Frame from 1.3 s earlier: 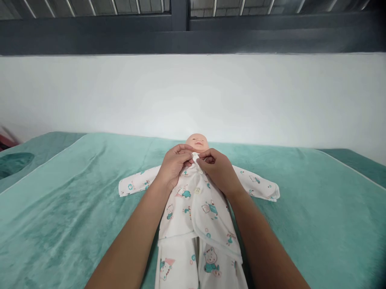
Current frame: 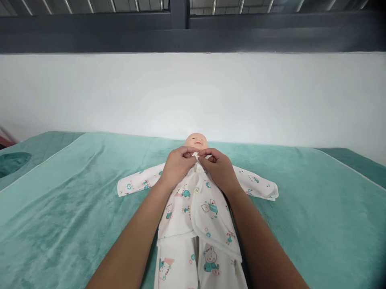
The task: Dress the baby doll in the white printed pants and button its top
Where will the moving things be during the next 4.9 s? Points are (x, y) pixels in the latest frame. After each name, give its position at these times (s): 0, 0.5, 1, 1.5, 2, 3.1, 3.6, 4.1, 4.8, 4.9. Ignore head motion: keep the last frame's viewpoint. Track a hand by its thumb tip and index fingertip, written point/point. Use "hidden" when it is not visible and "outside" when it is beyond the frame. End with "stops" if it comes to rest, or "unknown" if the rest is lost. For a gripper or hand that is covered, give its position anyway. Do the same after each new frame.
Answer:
white printed baby top: (197, 197) (196, 197) (197, 196) (197, 195) (197, 195) (197, 192) (197, 186) (198, 187) (199, 195) (199, 195)
left hand: (196, 160)/(199, 152) (197, 154)/(199, 153) (195, 152)/(200, 149) (185, 155)/(189, 157) (180, 152)/(181, 155) (198, 162)/(199, 163) (197, 161)/(198, 160) (197, 159)/(197, 164) (192, 153)/(193, 156) (189, 151)/(190, 154)

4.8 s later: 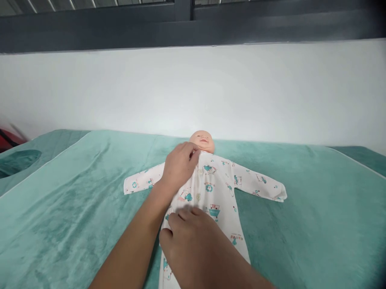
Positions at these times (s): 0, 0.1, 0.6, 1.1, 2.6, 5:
left hand: (197, 152)/(198, 155) (194, 149)/(194, 152) (178, 156)/(181, 155) (165, 179)/(173, 169) (122, 178)/(124, 176) (121, 181)/(128, 176)
right hand: (171, 245)/(170, 246) (167, 244)/(166, 243) (154, 282)/(161, 286) (213, 172)/(210, 158) (279, 170)/(276, 161) unknown

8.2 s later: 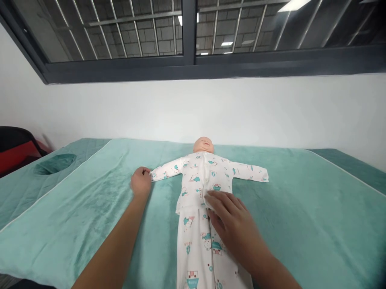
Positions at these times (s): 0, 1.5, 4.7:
white printed baby top: (204, 181) (205, 181) (197, 178)
right hand: (215, 211)/(206, 203) (213, 205)/(206, 191) (235, 225)/(240, 174)

